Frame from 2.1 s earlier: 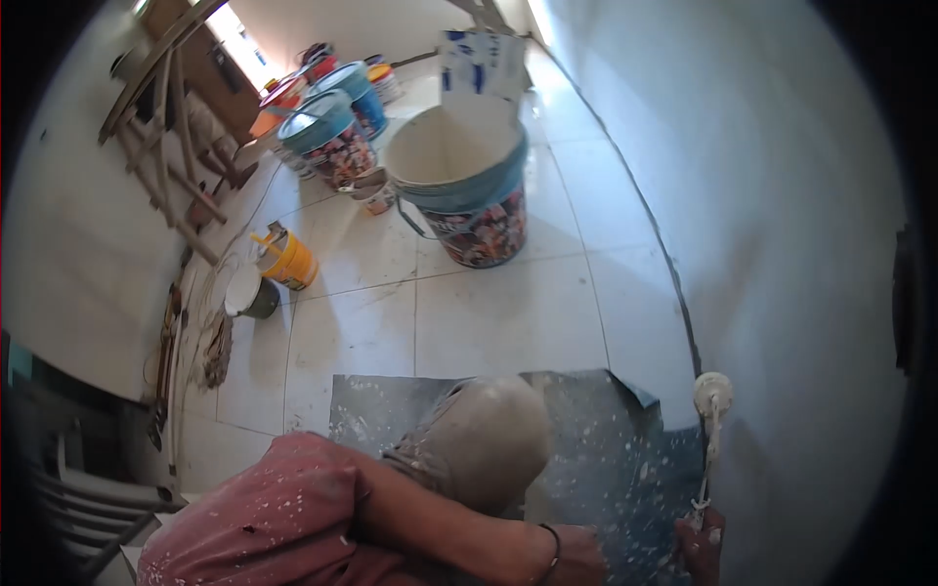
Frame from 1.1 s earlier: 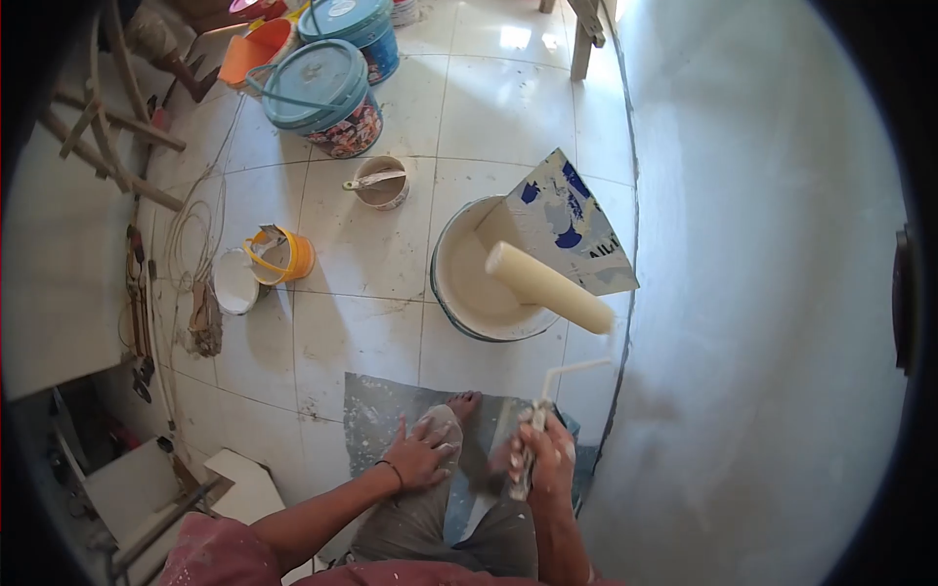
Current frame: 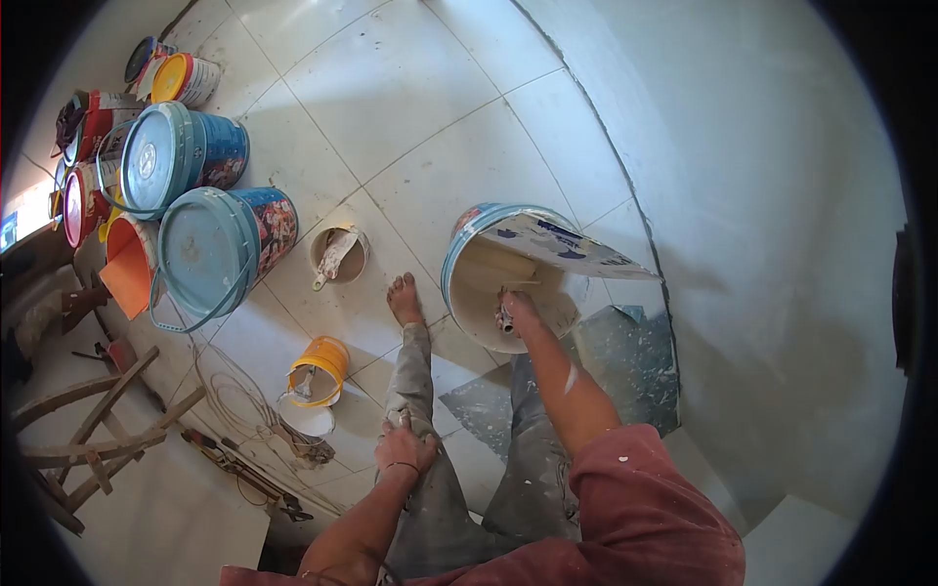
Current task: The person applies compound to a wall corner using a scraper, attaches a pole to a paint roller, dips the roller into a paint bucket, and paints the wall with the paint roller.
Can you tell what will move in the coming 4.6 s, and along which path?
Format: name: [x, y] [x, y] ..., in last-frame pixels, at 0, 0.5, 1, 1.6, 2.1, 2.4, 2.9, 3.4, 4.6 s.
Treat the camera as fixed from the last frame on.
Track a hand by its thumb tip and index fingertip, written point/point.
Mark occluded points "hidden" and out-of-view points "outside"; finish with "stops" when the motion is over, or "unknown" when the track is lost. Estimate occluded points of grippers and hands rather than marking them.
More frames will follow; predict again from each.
cream paint roller: [506, 268] [512, 257] [519, 262] [508, 258] [521, 263] [505, 265] [525, 272] [505, 260] [507, 259]
right hand: [500, 294]/[497, 300] [516, 327]/[511, 338] [520, 339]/[516, 353] [504, 307]/[501, 319] [522, 335]/[519, 348] [498, 296]/[496, 307] [533, 353]/[526, 367] [510, 307]/[506, 326] [505, 299]/[501, 312]

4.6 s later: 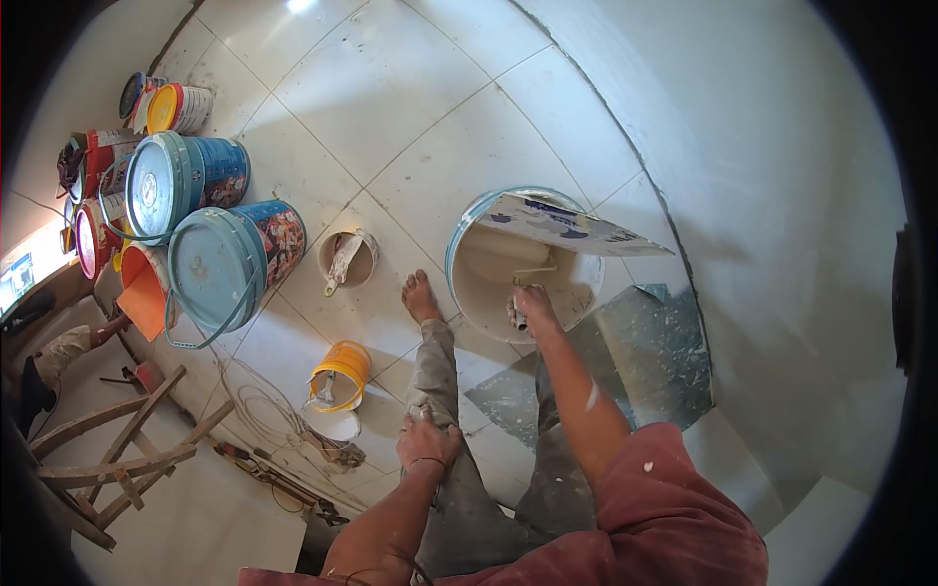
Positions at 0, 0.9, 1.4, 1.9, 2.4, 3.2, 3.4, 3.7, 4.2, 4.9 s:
cream paint roller: [511, 246] [528, 250] [505, 256] [510, 268] [511, 259] [511, 260] [516, 261] [532, 284] [679, 409] [751, 476]
left hand: [452, 431]/[424, 408] [458, 427]/[428, 405] [461, 429]/[432, 407] [459, 428]/[430, 406] [456, 431]/[428, 408] [448, 426]/[420, 403] [442, 422]/[416, 397] [423, 423]/[398, 389] [459, 462]/[439, 434] [689, 424]/[694, 409]
right hand: [513, 288]/[510, 302] [545, 334]/[539, 349] [516, 293]/[512, 301] [538, 327]/[534, 336] [524, 320]/[525, 323] [543, 321]/[546, 322] [533, 315]/[538, 319] [543, 362]/[540, 370] [645, 507]/[640, 507] [716, 480]/[714, 481]

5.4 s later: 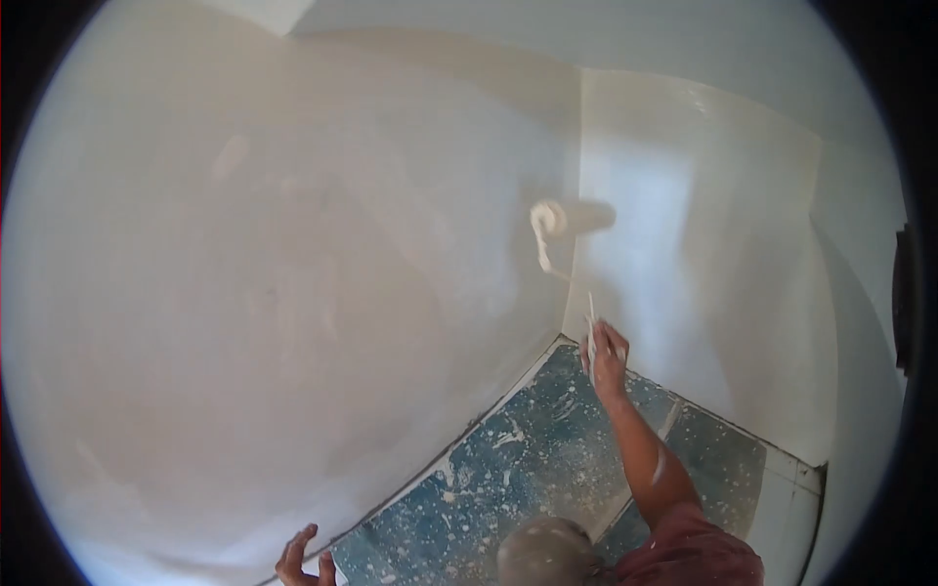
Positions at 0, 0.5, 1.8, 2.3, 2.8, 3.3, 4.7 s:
cream paint roller: [572, 218] [557, 127] hidden hidden hidden [521, 306] [480, 128]
left hand: [328, 553]/[314, 533] [346, 585]/[335, 566] unknown
right hand: [598, 323]/[586, 335] [601, 234]/[595, 248] unknown

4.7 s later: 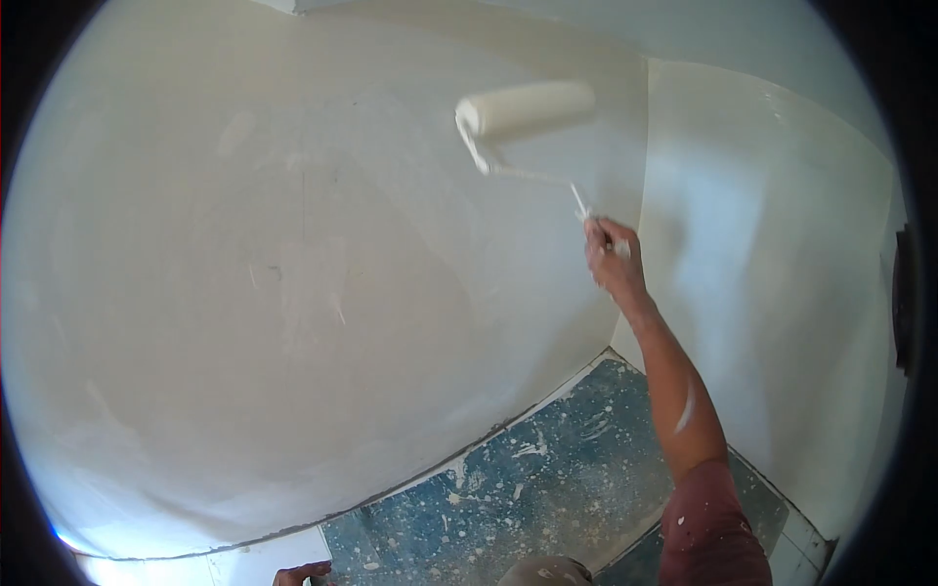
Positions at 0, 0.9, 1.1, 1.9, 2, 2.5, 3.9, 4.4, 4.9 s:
cream paint roller: [526, 108] [498, 376] [494, 411] [460, 301] [436, 251] [344, 59] [439, 466] [424, 434] [313, 160]
left hand: outside/[328, 568] outside/[325, 585] outside/[322, 585] outside outside/[343, 582] outside/[356, 570] outside outside outside
right hand: [589, 227]/[594, 244] [536, 451]/[540, 456] [536, 473]/[538, 477] [520, 407]/[521, 409] [504, 374]/[507, 377] [393, 248]/[400, 257] [479, 520]/[486, 526] [472, 511]/[479, 518] [379, 326]/[394, 343]

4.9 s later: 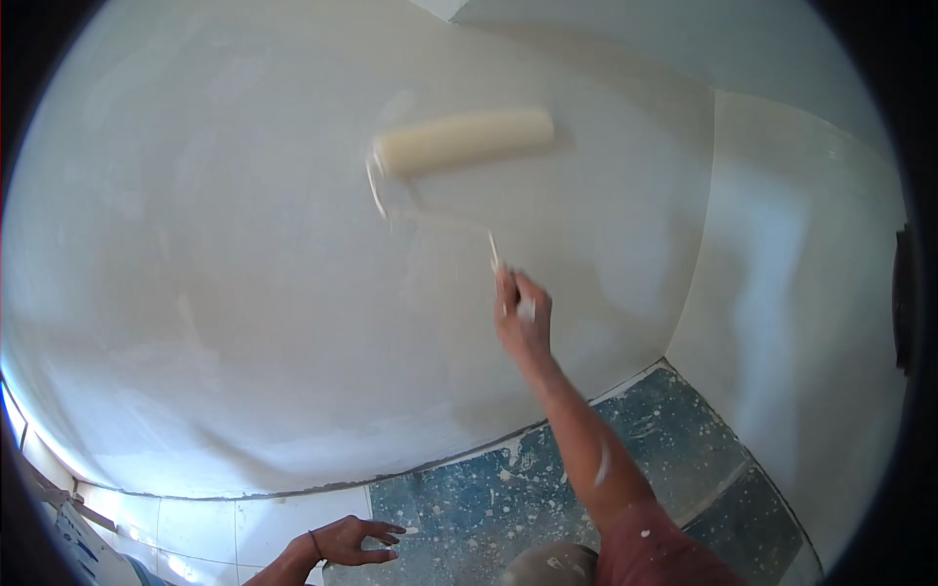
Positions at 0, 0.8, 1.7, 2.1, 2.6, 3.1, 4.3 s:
cream paint roller: [465, 139] [532, 351] [548, 266] [558, 68] [580, 295] [580, 402] [643, 128]
left hand: [394, 555]/[402, 533] [405, 555]/[410, 535] [414, 542]/[417, 523] [418, 539]/[421, 521] [411, 542]/[415, 524] [418, 543]/[419, 522] [429, 531]/[430, 512]
right hand: [502, 275]/[509, 293] [568, 431]/[567, 440] [577, 371]/[575, 386] [594, 187]/[593, 219] [617, 377]/[614, 387] [613, 449]/[614, 454] [673, 219]/[665, 243]

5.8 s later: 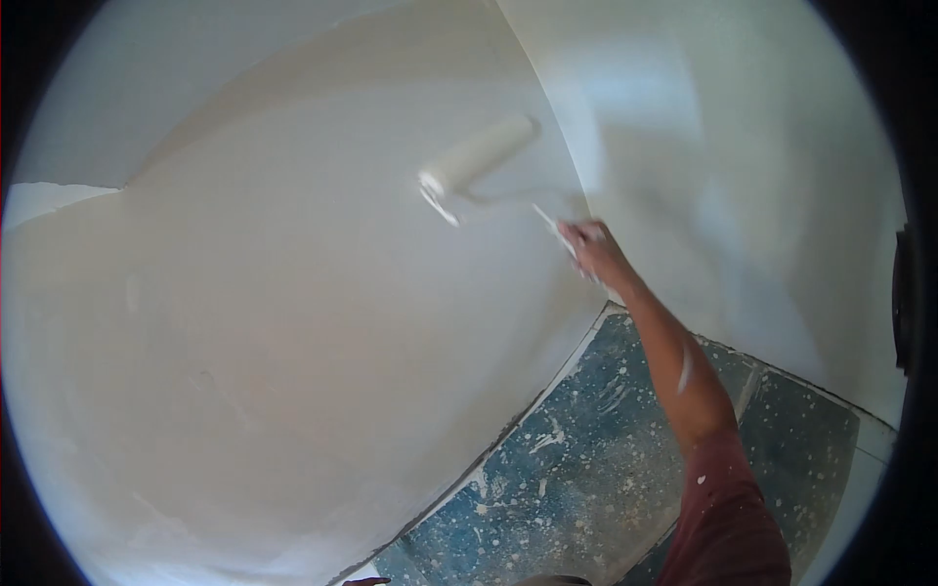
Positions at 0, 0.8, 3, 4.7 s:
cream paint roller: [478, 155] [546, 234] hidden hidden
right hand: [561, 225]/[564, 247] [615, 280]/[620, 295] unknown

